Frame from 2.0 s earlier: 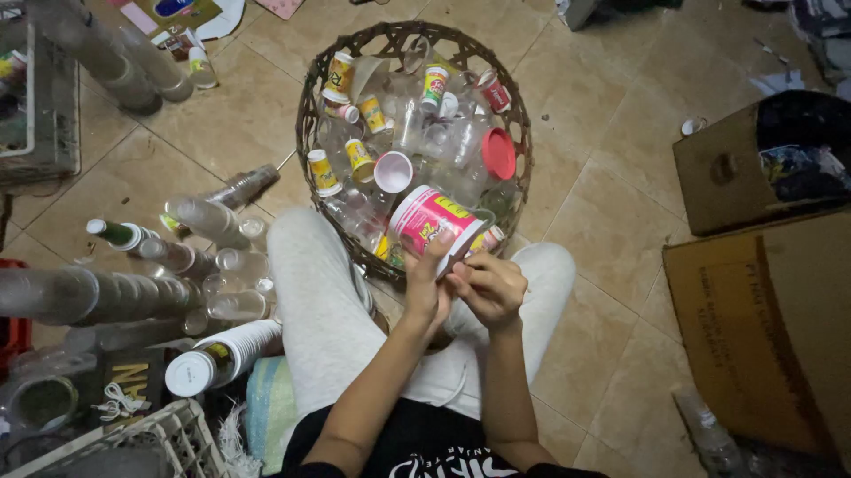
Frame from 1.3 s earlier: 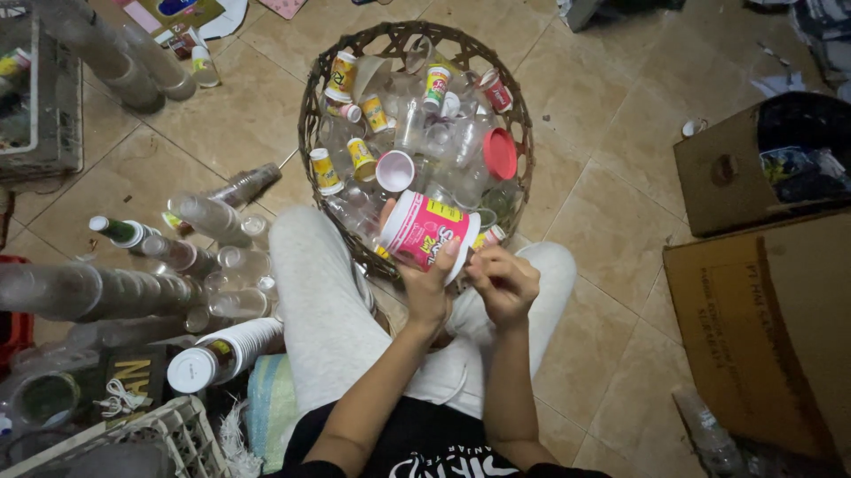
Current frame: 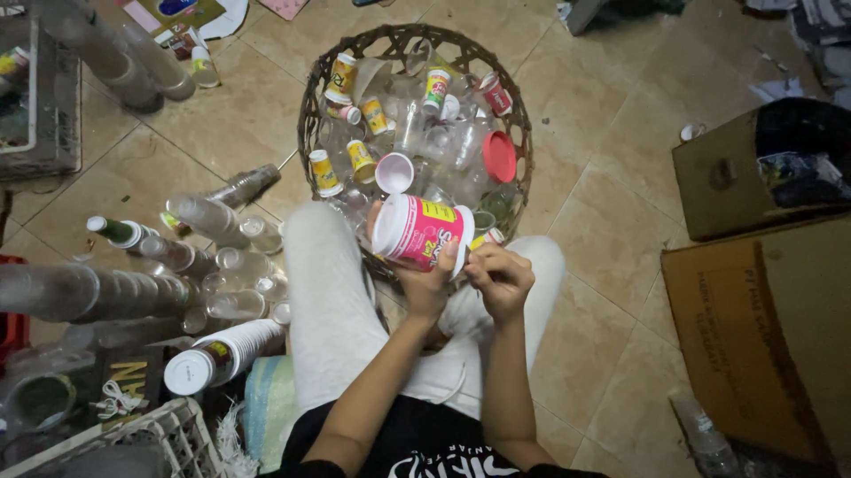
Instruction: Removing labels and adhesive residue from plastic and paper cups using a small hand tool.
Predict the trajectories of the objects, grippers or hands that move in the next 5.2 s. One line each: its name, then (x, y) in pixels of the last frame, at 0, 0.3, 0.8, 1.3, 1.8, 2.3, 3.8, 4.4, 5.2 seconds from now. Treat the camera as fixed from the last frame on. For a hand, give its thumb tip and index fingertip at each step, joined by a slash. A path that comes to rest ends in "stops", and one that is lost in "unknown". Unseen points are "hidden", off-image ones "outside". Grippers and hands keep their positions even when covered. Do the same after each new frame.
pink and white plastic tub: (423, 235) (423, 231) (423, 231) (427, 221) (439, 221) (436, 220) (424, 227) (424, 217) (409, 228)
left hand: (461, 236)/(401, 210) (457, 236)/(403, 206) (460, 236)/(406, 206) (442, 246)/(416, 222) (460, 233)/(439, 222) (455, 236)/(444, 227) (466, 230)/(423, 193) (429, 232)/(408, 203) (437, 227)/(362, 202)
right hand: (466, 262)/(475, 276) (465, 254)/(469, 273) (465, 256)/(469, 270) (458, 262)/(466, 269) (466, 240)/(465, 251) (450, 259)/(459, 260) (461, 252)/(468, 261) (438, 273)/(450, 263) (443, 269)/(463, 232)

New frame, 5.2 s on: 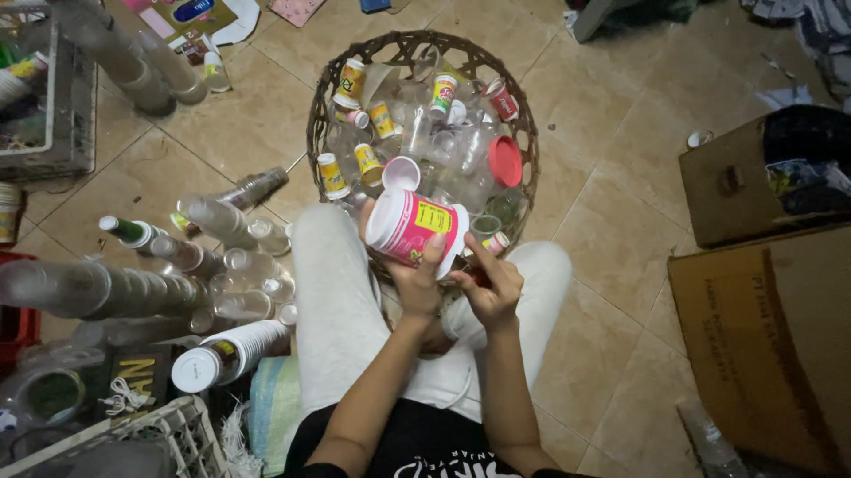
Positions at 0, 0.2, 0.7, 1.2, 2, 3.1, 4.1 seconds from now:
red utility knife: (472, 276) (470, 282) (473, 283) (470, 278) (491, 285) (526, 273) (475, 286)
left hand: (444, 231)/(370, 205) (431, 244)/(365, 213) (445, 239)/(384, 216) (443, 234)/(391, 217) (420, 231)/(385, 218) (429, 229)/(373, 205) (427, 237)/(407, 226)
right hand: (449, 273)/(470, 237) (443, 284)/(465, 242) (443, 290)/(468, 238) (443, 280)/(464, 224) (521, 240)/(513, 209) (602, 262)/(559, 212) (438, 291)/(461, 246)

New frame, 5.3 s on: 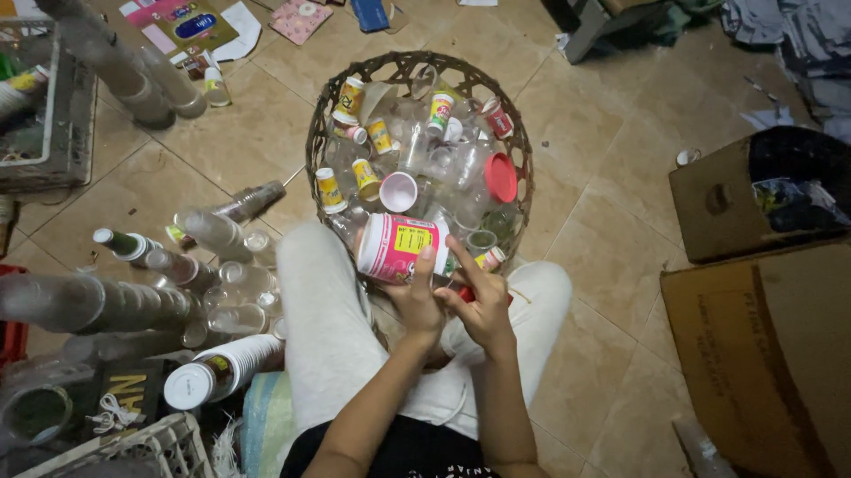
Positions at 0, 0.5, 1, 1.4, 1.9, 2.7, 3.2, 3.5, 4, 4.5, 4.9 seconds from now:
pink and white plastic tub: (404, 250) (413, 253) (419, 259) (414, 260) (416, 261) (420, 254) (420, 256) (423, 244) (416, 236) (428, 237) (436, 241)
red utility knife: (471, 295) (476, 300) (484, 293) (481, 298) (487, 296) (487, 291) (482, 296) (487, 287) (486, 286) (467, 285) (472, 287)
left hand: (438, 242)/(385, 233) (438, 250)/(384, 228) (440, 259)/(395, 237) (457, 266)/(397, 231) (454, 274)/(411, 234) (463, 266)/(408, 222) (453, 275)/(421, 245) (445, 265)/(428, 243) (451, 258)/(418, 236) (423, 224)/(439, 229) (430, 229)/(449, 235)
right hand: (435, 293)/(450, 240) (444, 306)/(458, 251) (460, 294)/(482, 235) (455, 302)/(467, 241) (465, 302)/(469, 247) (462, 297)/(471, 238) (461, 299)/(477, 242) (470, 284)/(485, 231) (462, 287)/(480, 240) (437, 283)/(447, 256) (441, 283)/(445, 265)

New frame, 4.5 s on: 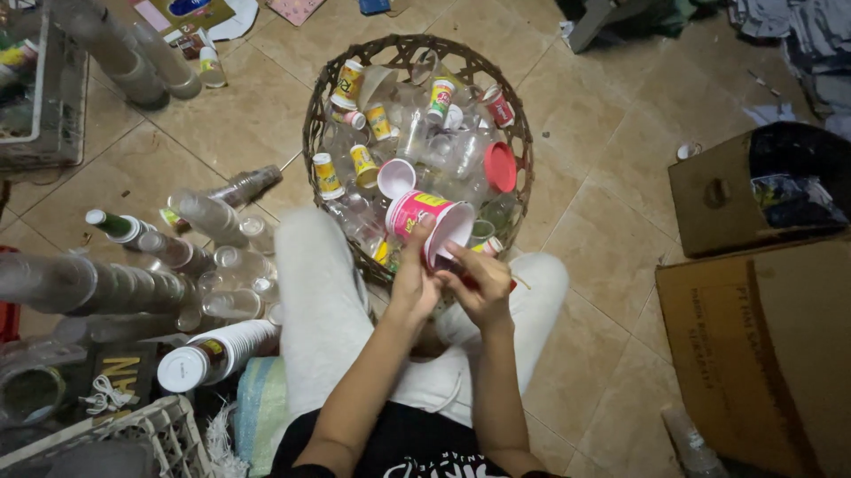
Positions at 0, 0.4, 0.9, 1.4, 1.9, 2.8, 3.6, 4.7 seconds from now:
pink and white plastic tub: (429, 226) (438, 231) (451, 231) (447, 229) (440, 229) (447, 233) (450, 230) (426, 239)
red utility knife: (468, 275) (474, 277) (487, 289) hidden hidden hidden hidden hidden
left hand: (425, 213)/(441, 218) (432, 218)/(451, 224) (463, 241)/(453, 236) (463, 242)/(452, 236) (461, 241)/(448, 233) (464, 245)/(447, 237) (473, 252)/(447, 236) (481, 254)/(439, 227)
right hand: (437, 273)/(449, 246) (443, 272)/(447, 254) (457, 274)/(464, 281) (463, 263)/(466, 275) (459, 258)/(460, 267) (526, 230)/(523, 239) (479, 258)/(480, 260) (481, 264)/(482, 271)

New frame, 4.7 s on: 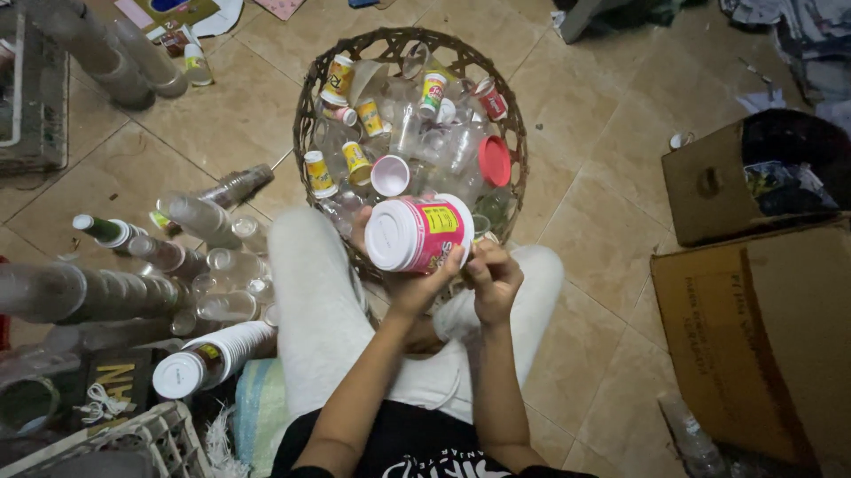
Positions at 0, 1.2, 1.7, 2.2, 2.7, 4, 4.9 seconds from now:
pink and white plastic tub: (418, 235) (405, 233) (417, 238) (410, 233) (369, 217) (357, 215) (354, 212)
red utility knife: hidden hidden hidden hidden (479, 270) (492, 249) (493, 256)
left hand: (472, 248)/(430, 223) (437, 237)/(356, 215) (442, 260)/(374, 199) (438, 250)/(362, 204) (401, 236)/(319, 193) (390, 234)/(311, 189) (385, 231)/(310, 184)
right hand: (473, 258)/(475, 266) (461, 242)/(458, 252) (476, 246)/(474, 254) (465, 259)/(468, 264) (505, 228)/(506, 200) (481, 237)/(479, 223) (470, 247)/(474, 241)

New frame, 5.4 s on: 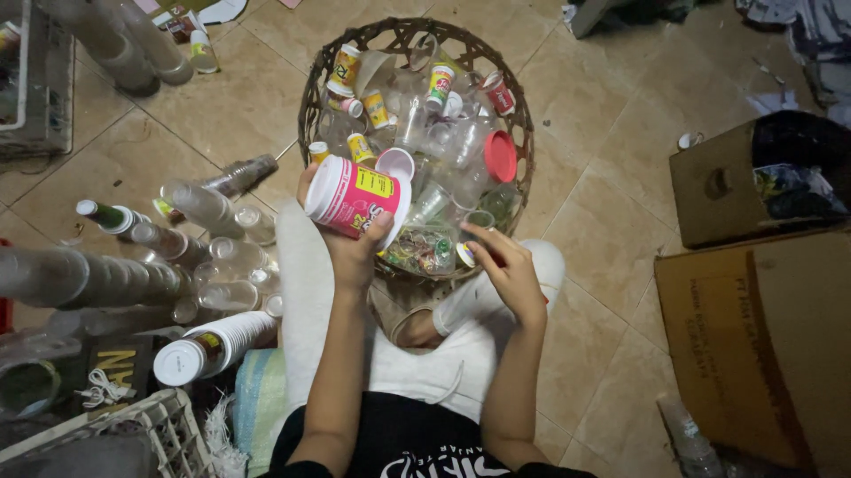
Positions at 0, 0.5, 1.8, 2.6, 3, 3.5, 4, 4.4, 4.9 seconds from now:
red utility knife: hidden hidden (503, 287) (494, 314) (484, 313) (475, 270) (471, 285) (477, 271) (480, 274)
left hand: (386, 216)/(314, 173) (385, 211)/(319, 172) (379, 210)/(337, 185) (365, 202)/(342, 190) (371, 202)/(347, 191) (370, 200)/(344, 188) (365, 194)/(348, 186) stops
right hand: (470, 247)/(465, 229) (474, 245)/(468, 224) (535, 250)/(528, 212) (530, 254)/(480, 220) (515, 255)/(476, 243) (491, 224)/(479, 238) (497, 226)/(465, 256) (516, 224)/(466, 236) (490, 231)/(483, 202)

